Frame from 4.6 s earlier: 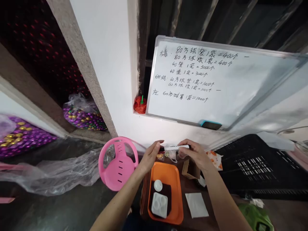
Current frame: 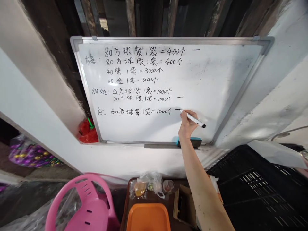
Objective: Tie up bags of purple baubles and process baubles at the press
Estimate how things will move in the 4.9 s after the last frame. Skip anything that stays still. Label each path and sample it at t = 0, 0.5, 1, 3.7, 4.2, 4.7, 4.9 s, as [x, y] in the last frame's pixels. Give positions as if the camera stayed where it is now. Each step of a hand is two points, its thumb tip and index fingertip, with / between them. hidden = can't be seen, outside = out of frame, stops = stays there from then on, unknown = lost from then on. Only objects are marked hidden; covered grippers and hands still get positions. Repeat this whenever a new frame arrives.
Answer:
white marker pen: [193, 119] [194, 136] [151, 201] hidden hidden hidden hidden
right hand: [184, 111]/[185, 112] [177, 132]/[180, 132] [142, 197]/[143, 201] unknown

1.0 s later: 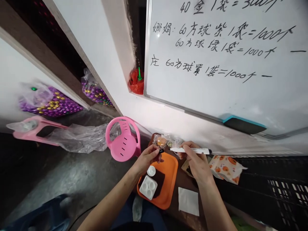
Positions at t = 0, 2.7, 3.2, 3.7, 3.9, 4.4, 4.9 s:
left hand: [160, 149]/[159, 151] [11, 213]/[17, 213] outside outside outside outside outside

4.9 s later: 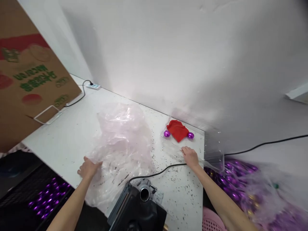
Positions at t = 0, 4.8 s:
crumpled pale pink plastic bag: [120, 151] [241, 107]
left hand: [102, 161]/[88, 158] [236, 95]/[238, 97]

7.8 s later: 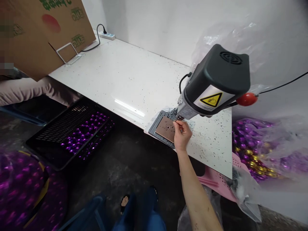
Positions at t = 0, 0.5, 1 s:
right hand: [174, 123]/[173, 124] [174, 122]/[173, 126] [174, 146]/[182, 137]

